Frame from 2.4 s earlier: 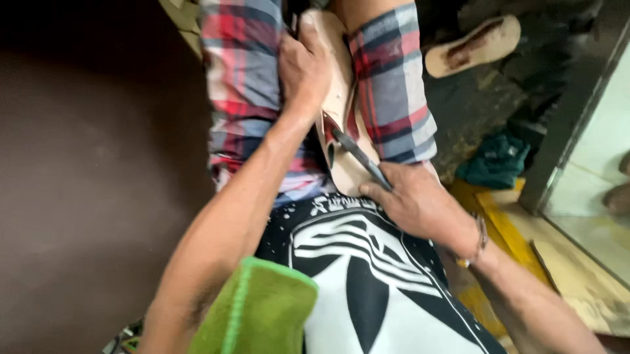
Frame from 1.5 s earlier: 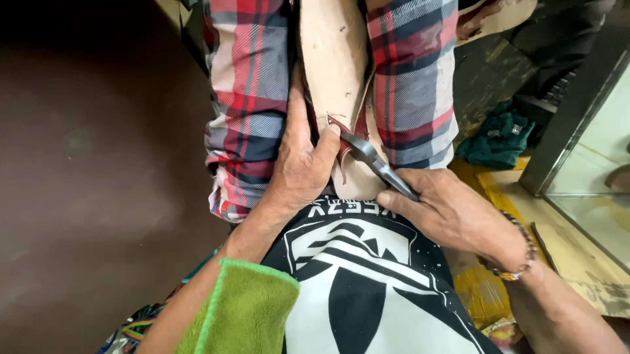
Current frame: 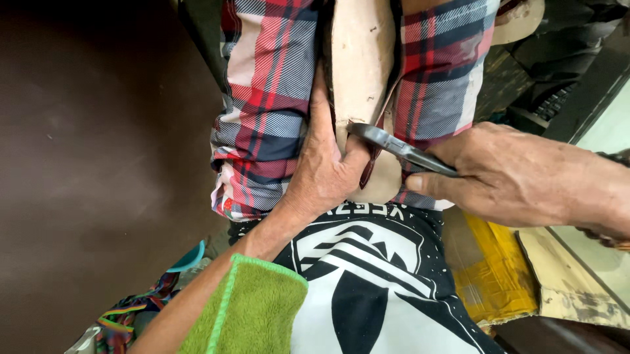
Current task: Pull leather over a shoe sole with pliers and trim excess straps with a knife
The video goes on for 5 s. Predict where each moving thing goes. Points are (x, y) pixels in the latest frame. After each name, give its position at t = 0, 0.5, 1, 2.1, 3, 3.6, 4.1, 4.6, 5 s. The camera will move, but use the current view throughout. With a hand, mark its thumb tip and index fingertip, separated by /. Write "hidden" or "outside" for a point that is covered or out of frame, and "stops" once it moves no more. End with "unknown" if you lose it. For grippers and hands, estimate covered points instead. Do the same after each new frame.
sandal with red leather straps on a shoe last: (362, 88) (361, 88) (363, 89) (365, 92) (366, 78) (365, 74) (366, 70) (376, 68) (376, 68)
metal lasting pliers: (402, 149) (405, 150) (408, 150) (407, 152) (383, 161) (388, 166) (424, 169) (418, 167) (410, 171)
left hand: (359, 134)/(320, 64) (356, 135)/(319, 65) (359, 135)/(320, 67) (354, 138)/(324, 69) (361, 123)/(326, 55) (352, 128)/(325, 54) (357, 143)/(317, 71) (382, 121)/(406, 114) (323, 55)/(328, 52)
right hand: (411, 182)/(471, 188) (407, 177)/(453, 210) (422, 180)/(439, 218) (425, 176)/(451, 210) (384, 194)/(410, 209) (392, 200)/(400, 195) (412, 201)/(411, 203) (411, 204)/(423, 206) (409, 206)/(453, 218)

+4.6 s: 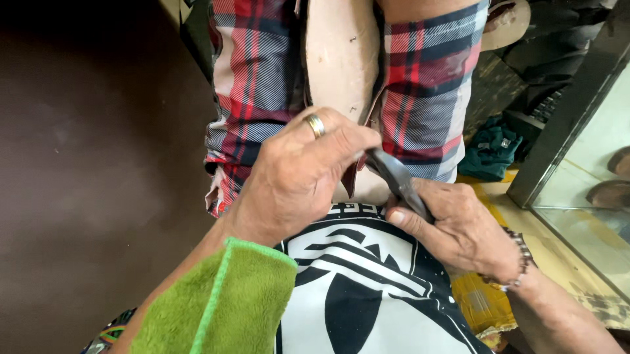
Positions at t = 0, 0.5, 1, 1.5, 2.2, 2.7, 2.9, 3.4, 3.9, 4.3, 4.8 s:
sandal with red leather straps on a shoe last: (343, 87) (343, 87) (352, 98) (356, 110) (356, 103) (356, 111) (354, 116) (334, 95) (334, 91) stops
metal lasting pliers: (399, 180) (394, 183) (377, 172) (369, 170) (367, 178) (381, 182) (390, 173) (389, 176) (384, 171) stops
left hand: (355, 139)/(376, 132) (292, 80)/(296, 77) (332, 9)/outside unknown
right hand: (393, 217)/(406, 218) (394, 219)/(438, 229) (381, 208)/(424, 217) (367, 204)/(397, 219) (364, 216)/(390, 224) (384, 216)/(386, 213) (401, 204)/(430, 205) (402, 202)/(426, 206) (397, 196)/(421, 203) stops

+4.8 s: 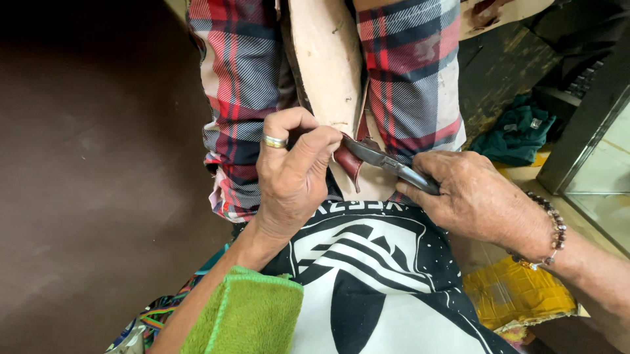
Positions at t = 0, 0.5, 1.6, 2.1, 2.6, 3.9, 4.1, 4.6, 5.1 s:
sandal with red leather straps on a shoe last: (332, 84) (334, 85) (336, 78) (344, 79) (345, 76) (401, 81) (424, 84) (437, 87) (421, 79)
metal lasting pliers: (389, 164) (421, 177) (573, 137) (605, 215) (377, 155) outside outside outside outside
left hand: (331, 138)/(335, 129) (331, 134)/(333, 130) (329, 128)/(334, 119) (338, 140)/(307, 88) (339, 154)/(303, 93) (354, 102)/(348, 30) (413, 99)/(418, 10) (440, 93)/(420, 32) (385, 166)/(373, 129)
right hand: (402, 188)/(429, 191) (426, 212)/(462, 233) (472, 191)/(495, 160) (475, 213)/(455, 197) (382, 190)/(405, 204) (430, 32)/outside (476, 53)/(540, 15) (491, 51)/(516, 12) (511, 5)/outside

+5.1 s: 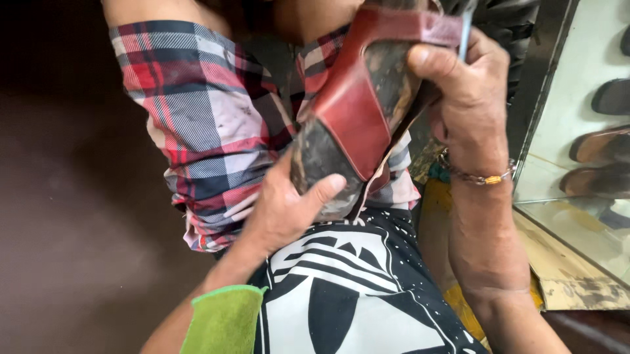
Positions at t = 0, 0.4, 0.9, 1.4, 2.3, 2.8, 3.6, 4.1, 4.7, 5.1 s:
sandal with red leather straps on a shoe last: (359, 108) (306, 60) (268, 41) (264, 59) (276, 58) (287, 57) (300, 57) (286, 63) (290, 61) (296, 58)
metal lasting pliers: (466, 29) (477, 16) outside (420, 42) (325, 113) (318, 108) (320, 114) (328, 132) (319, 135) (315, 133)
left hand: (339, 180)/(328, 153) (247, 76)/(265, 75) (204, 104)/(183, 51) (189, 79)/(196, 52) (221, 79)/(207, 62) (210, 68)/(207, 57) (213, 69)/(212, 57) (229, 85)/(221, 75) (230, 83)/(219, 72) (233, 81)/(222, 72)
right hand: (413, 53)/(419, 30) (395, 48)/(440, 73) (312, 35)/(347, 36) (376, 113)/(369, 131) (321, 156)/(339, 167) (299, 143)/(332, 149) (307, 138)/(319, 145) (320, 180)/(352, 195) (313, 177)/(356, 202) (295, 171)/(316, 193)

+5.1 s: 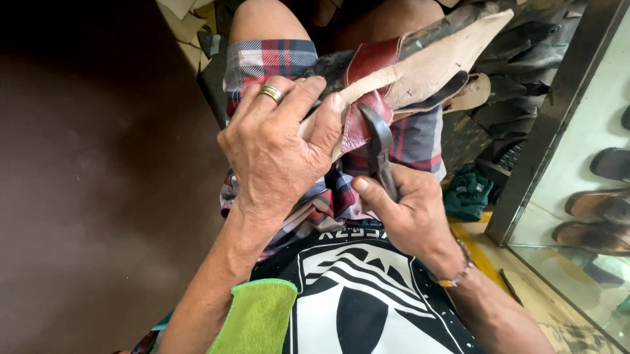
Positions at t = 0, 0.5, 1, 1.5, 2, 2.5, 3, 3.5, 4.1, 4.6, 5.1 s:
sandal with red leather straps on a shoe last: (389, 81) (396, 77) (403, 83) (406, 80) (406, 88) (417, 90) (413, 97) (408, 100) (413, 84) (400, 118) (376, 129)
metal lasting pliers: (381, 149) (383, 144) (373, 165) (369, 173) (376, 177) (374, 186) (365, 192) (359, 196) (379, 188) (397, 209) (369, 206)
left hand: (334, 92)/(322, 82) (338, 85)/(328, 72) (345, 100)/(333, 81) (349, 116)/(341, 81) (351, 134)/(356, 101) (355, 144)/(367, 143) (346, 151)/(349, 147) (347, 149)/(341, 140) (395, 105)/(394, 32) (352, 119)/(359, 95) (394, 79)/(359, 50)
right hand: (359, 181)/(370, 205) (362, 164)/(371, 182) (347, 200)/(361, 226) (343, 196)/(356, 218) (359, 187)/(370, 195) (367, 192)/(379, 202) (354, 193)/(361, 199) (356, 196)/(359, 199) (367, 202)/(385, 213) (404, 236)/(427, 239) (377, 234)/(400, 233)

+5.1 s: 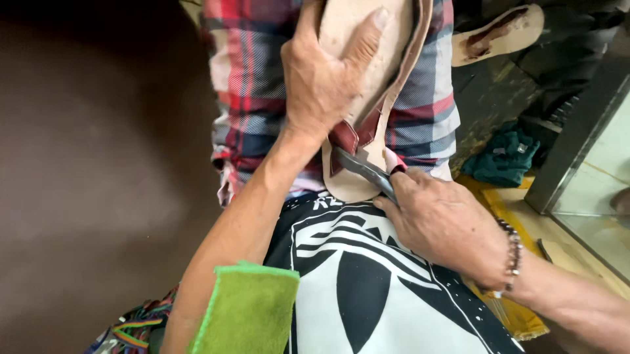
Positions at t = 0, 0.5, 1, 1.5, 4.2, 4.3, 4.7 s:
sandal with red leather straps on a shoe last: (369, 84) (333, 89) (337, 102) (343, 97) (361, 88) (362, 80) (350, 85)
metal lasting pliers: (369, 173) (353, 176) (381, 176) (388, 180) (397, 182) (397, 178) (390, 183)
left hand: (378, 16)/outside (321, 23)/(307, 4) (307, 58)/(286, 21) (333, 154)/(295, 79) unknown
right hand: (377, 204)/(404, 202) (359, 205)/(383, 203) (392, 205)/(405, 220) (391, 201)/(406, 209) (399, 196)/(399, 205) (399, 200)/(405, 210) (394, 203)/(413, 216)

